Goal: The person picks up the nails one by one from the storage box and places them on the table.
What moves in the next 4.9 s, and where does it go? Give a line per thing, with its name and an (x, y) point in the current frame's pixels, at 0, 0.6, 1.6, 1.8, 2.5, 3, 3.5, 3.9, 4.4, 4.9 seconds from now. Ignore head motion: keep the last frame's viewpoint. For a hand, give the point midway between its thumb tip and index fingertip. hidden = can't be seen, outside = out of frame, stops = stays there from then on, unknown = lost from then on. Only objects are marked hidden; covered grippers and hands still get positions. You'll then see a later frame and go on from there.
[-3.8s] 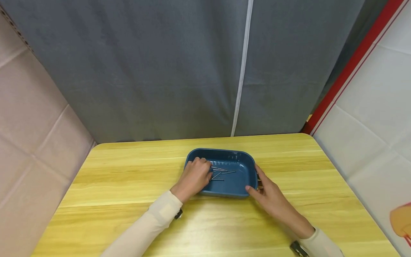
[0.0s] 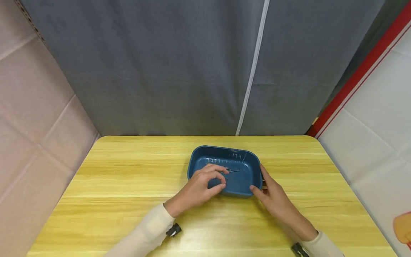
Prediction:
left hand: (225, 188) (226, 202) (223, 223) (223, 223) (222, 222) (222, 216) (223, 216) (228, 226) (232, 217) (230, 198)

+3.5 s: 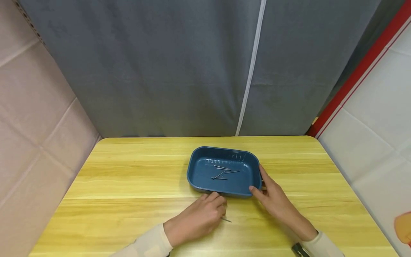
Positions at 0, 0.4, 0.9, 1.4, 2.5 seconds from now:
left hand: (223, 216) (228, 227) (231, 217) (229, 198) (223, 181)

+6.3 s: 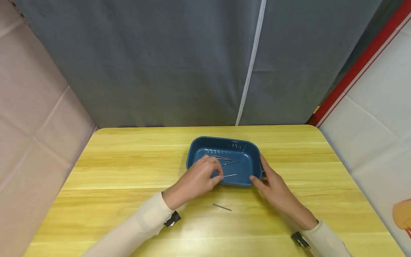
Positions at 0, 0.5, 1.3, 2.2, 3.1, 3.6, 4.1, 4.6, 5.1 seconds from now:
thin metal nail: (229, 175) (230, 184) (231, 202) (229, 211) (224, 212) stops
left hand: (223, 179) (224, 189) (223, 206) (222, 214) (218, 211) (220, 211) (229, 214) (232, 202) (235, 192)

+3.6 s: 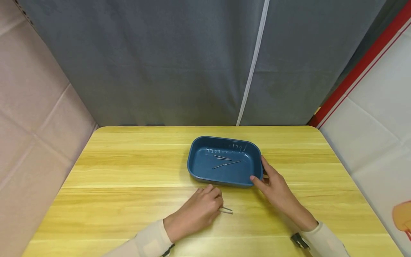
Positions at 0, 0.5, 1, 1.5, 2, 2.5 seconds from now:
left hand: (220, 211) (230, 214) (233, 202) (236, 192) (232, 180) (228, 171)

